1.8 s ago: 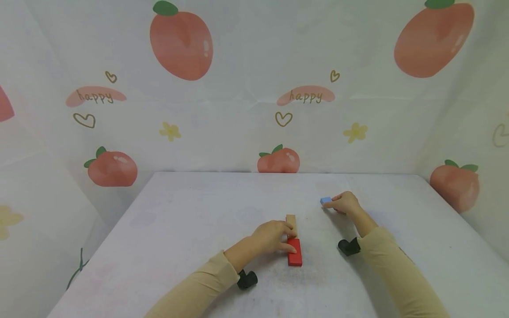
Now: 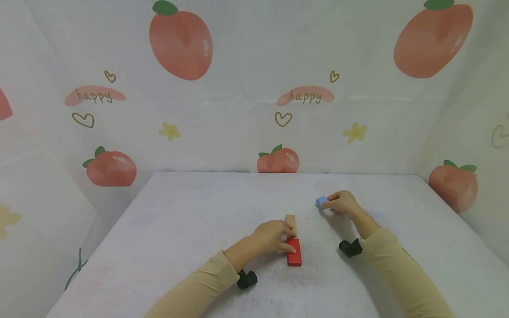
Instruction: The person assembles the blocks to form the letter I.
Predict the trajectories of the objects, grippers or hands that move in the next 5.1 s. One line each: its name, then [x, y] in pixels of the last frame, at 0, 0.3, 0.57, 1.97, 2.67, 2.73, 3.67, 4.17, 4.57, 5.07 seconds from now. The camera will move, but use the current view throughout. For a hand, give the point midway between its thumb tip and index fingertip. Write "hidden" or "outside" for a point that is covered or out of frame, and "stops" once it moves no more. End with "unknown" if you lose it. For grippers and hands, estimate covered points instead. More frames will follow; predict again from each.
small blue block: [322, 202] [320, 202] [319, 203] [311, 205] [306, 206] [305, 206] [299, 206] [296, 207] stops
right hand: [324, 206] [323, 206] [321, 206] [312, 206] [307, 207] [306, 207] [300, 207] [298, 207] stops

